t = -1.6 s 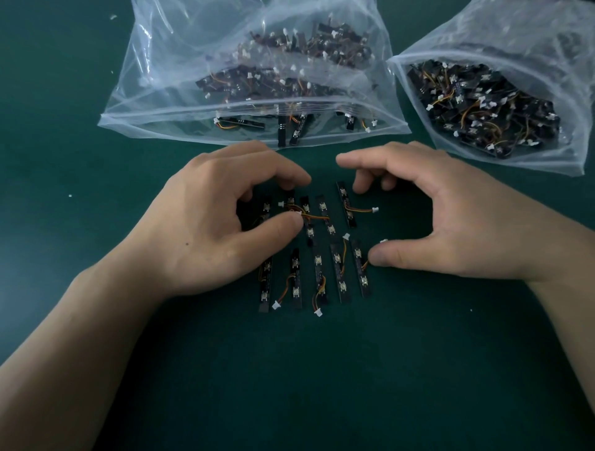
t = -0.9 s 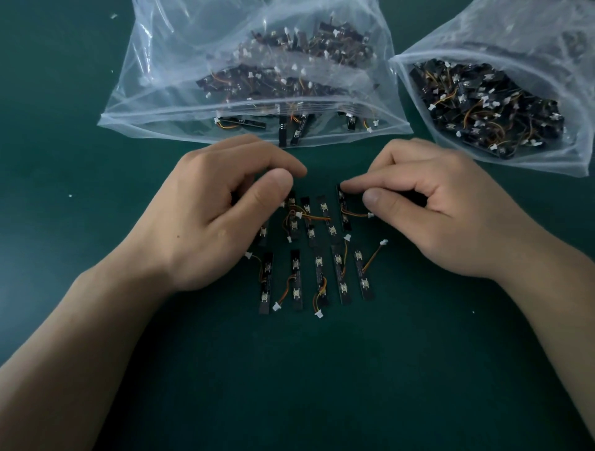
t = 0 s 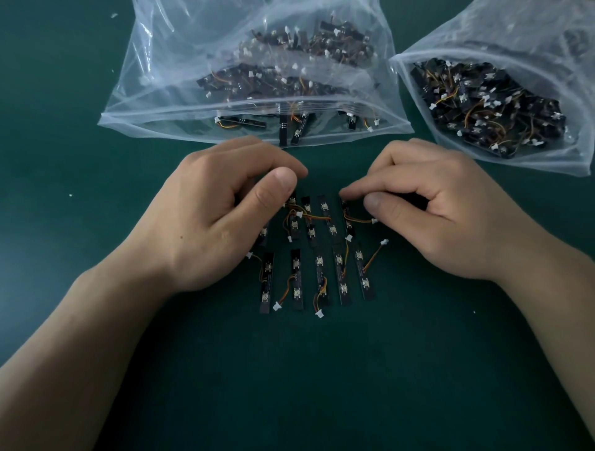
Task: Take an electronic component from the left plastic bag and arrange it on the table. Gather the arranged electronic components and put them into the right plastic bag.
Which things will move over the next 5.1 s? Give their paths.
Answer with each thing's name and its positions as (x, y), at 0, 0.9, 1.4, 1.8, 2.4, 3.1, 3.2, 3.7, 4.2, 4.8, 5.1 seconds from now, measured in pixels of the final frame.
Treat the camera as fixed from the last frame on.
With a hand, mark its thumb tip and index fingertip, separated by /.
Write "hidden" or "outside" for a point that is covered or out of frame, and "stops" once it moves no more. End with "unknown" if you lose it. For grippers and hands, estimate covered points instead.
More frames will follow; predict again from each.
bunch of black circuit strips with orange wires: (315, 249) (315, 249) (315, 249) (315, 249) (315, 249) (314, 246) (314, 244) (323, 239) (323, 242) (339, 219) (342, 212)
left hand: (282, 163)/(299, 173) (219, 141)/(217, 175) (226, 158)/(230, 183) (232, 169)/(230, 189) (239, 176)/(228, 192) (254, 182)/(237, 219) (258, 186)/(254, 217) (281, 221)/(306, 208) (285, 211)/(295, 205) (343, 318)/(359, 286) (315, 276)/(333, 278)
right hand: (369, 196)/(339, 193) (384, 172)/(374, 171) (381, 174)/(378, 181) (379, 174)/(377, 179) (381, 173)/(377, 178) (377, 169)/(356, 206) (376, 172)/(348, 204) (375, 171)/(337, 193) (345, 205)/(299, 198) (364, 159)/(332, 203) (348, 176)/(341, 188)

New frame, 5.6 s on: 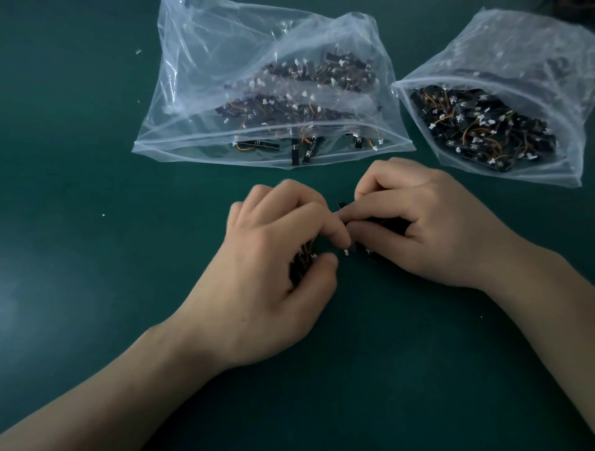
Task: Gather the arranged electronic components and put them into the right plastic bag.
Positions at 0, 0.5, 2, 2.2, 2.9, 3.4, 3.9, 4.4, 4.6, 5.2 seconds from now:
bunch of black circuit strips with orange wires: (311, 253) (317, 252) (318, 252) (317, 254) (324, 251) (321, 252) (312, 239) (316, 243) (313, 238) (307, 236)
left hand: (320, 257)/(344, 246) (260, 278)/(287, 244) (291, 257)/(318, 214) (291, 256)/(322, 209) (294, 258)/(317, 220) (292, 255)/(318, 220) (291, 257)/(316, 216) (290, 249)/(307, 214) stops
right hand: (348, 222)/(335, 214) (348, 237)/(352, 221) (339, 241)/(322, 227) (332, 245)/(324, 227) (307, 270)/(350, 214) (295, 295)/(345, 230) (317, 254)/(340, 227) (291, 278)/(324, 199) (305, 246)/(333, 201) (316, 249)/(322, 232)

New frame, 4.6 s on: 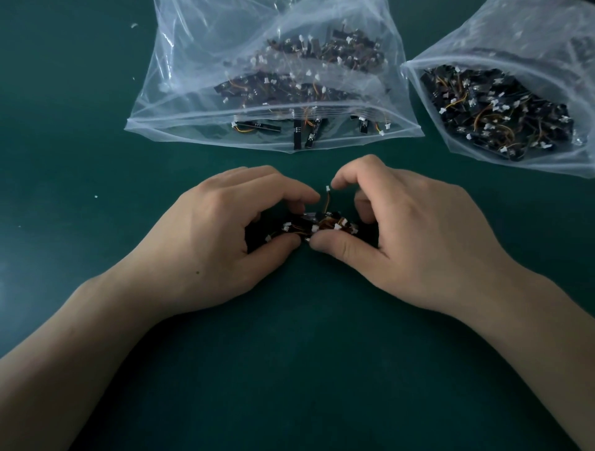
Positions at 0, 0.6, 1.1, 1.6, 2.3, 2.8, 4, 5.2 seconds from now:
bunch of black circuit strips with orange wires: (314, 225) (308, 223) (309, 223) (314, 216) (314, 208) (309, 210) (315, 212) (312, 215)
left hand: (294, 235)/(311, 199) (292, 238)/(311, 196) (296, 230)/(309, 212) (294, 216)/(304, 203) (296, 215)/(311, 198) (296, 217)/(309, 202) (292, 227)/(304, 209) (310, 221)/(306, 212)
right hand: (307, 232)/(337, 187) (318, 237)/(324, 219) (321, 234)/(318, 218) (320, 233)/(321, 200) (334, 214)/(328, 199) (336, 218)/(328, 204) (335, 219)/(321, 203) (329, 226)/(314, 194)

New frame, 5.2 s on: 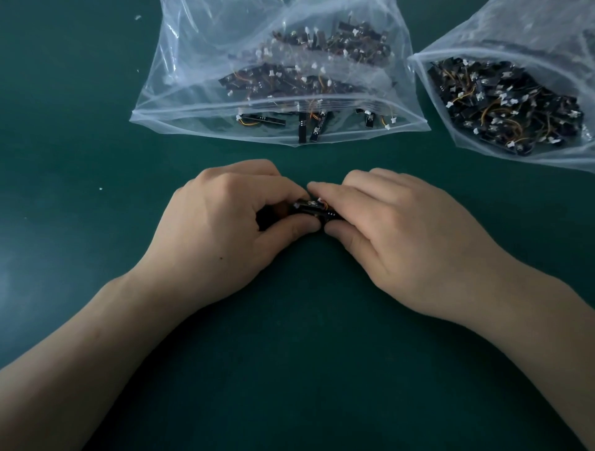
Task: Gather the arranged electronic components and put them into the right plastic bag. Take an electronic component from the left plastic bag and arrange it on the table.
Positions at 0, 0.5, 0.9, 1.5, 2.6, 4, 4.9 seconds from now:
bunch of black circuit strips with orange wires: (316, 209) (421, 115) (553, 56) (539, 75) hidden hidden hidden
left hand: (315, 214)/(311, 206) (310, 218)/(311, 189) (304, 217)/(310, 201) (304, 218)/(312, 201) (304, 217)/(310, 202) (303, 160)/(319, 121) (307, 144)/(323, 117)
right hand: (333, 220)/(318, 188) (436, 128)/(429, 105) (559, 70)/(575, 56) (510, 120)/(535, 109) (434, 132)/(502, 74) (352, 163)/(342, 117) (362, 137)/(348, 122)

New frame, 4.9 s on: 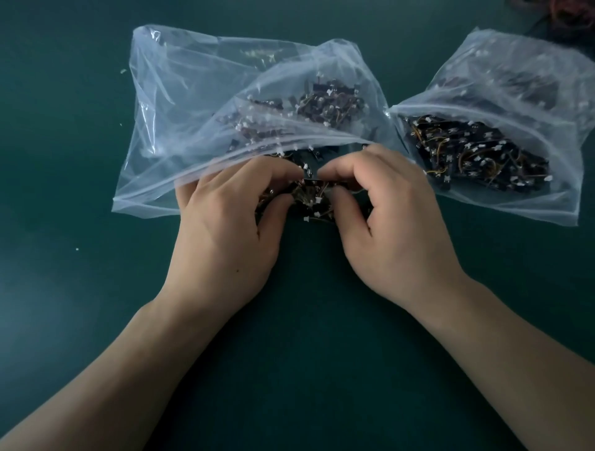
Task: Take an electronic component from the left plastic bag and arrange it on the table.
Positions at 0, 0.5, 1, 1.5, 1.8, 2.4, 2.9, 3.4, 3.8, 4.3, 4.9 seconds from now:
black circuit strip with orange wire: hidden (335, 188) (350, 195) (380, 222) (335, 210) (337, 278) (338, 298) (335, 313) (331, 310) (322, 314) (323, 319)
black circuit strip with orange wire: hidden hidden hidden (286, 217) (283, 228) (302, 273) (303, 276) (299, 315) (294, 288) (299, 297) (312, 307)
left hand: (284, 200)/(298, 175) (291, 199)/(297, 188) (303, 196)/(305, 186) (299, 206)/(309, 202) (308, 222)/(306, 222) (324, 278)/(314, 269) (303, 285)/(301, 278) (304, 292)/(288, 303) (303, 294)/(294, 296) (297, 308)/(309, 305) (307, 298)/(314, 295)
right hand: (338, 191)/(323, 178) (332, 194)/(326, 185) (335, 206)/(358, 210) (324, 203)/(378, 233) (342, 191)/(379, 241) (339, 236)/(362, 273) (349, 276)/(364, 285) (332, 298)/(331, 299) (329, 300)/(329, 292) (318, 319)/(334, 293) (321, 315)/(329, 290)

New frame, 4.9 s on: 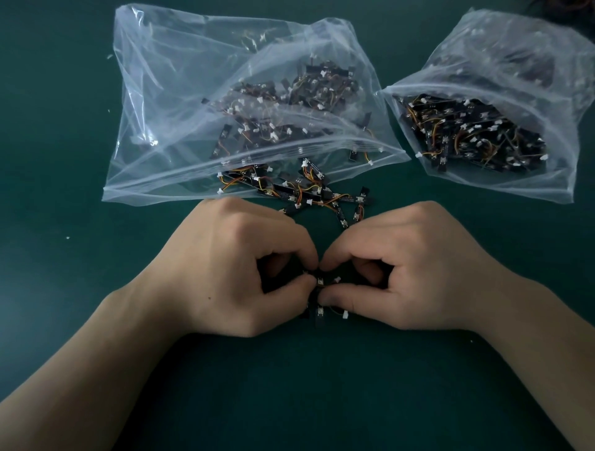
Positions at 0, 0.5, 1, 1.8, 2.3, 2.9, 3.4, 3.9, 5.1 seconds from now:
black circuit strip with orange wire: (360, 206) (360, 206) (360, 206) (360, 206) (358, 227) (361, 235) (366, 264) (364, 264) (366, 281)
black circuit strip with orange wire: (340, 216) (340, 216) (340, 216) (340, 216) (340, 216) (350, 224) (358, 231) (358, 226) (355, 238)
left hand: (304, 281)/(311, 278) (310, 305)/(306, 285) (297, 302)/(299, 284) (293, 221)/(306, 214) (298, 229)/(316, 219) (318, 283)/(346, 244) (329, 278)/(348, 237) (318, 256)/(328, 247) (305, 295)/(353, 233)
right hand: (318, 297)/(325, 273) (318, 300)/(326, 275) (321, 303)/(324, 278) (385, 201)/(365, 193) (377, 245)/(366, 224) (364, 250)/(384, 251) (366, 264)/(393, 271) (363, 236)/(360, 225) (359, 263)/(371, 264)

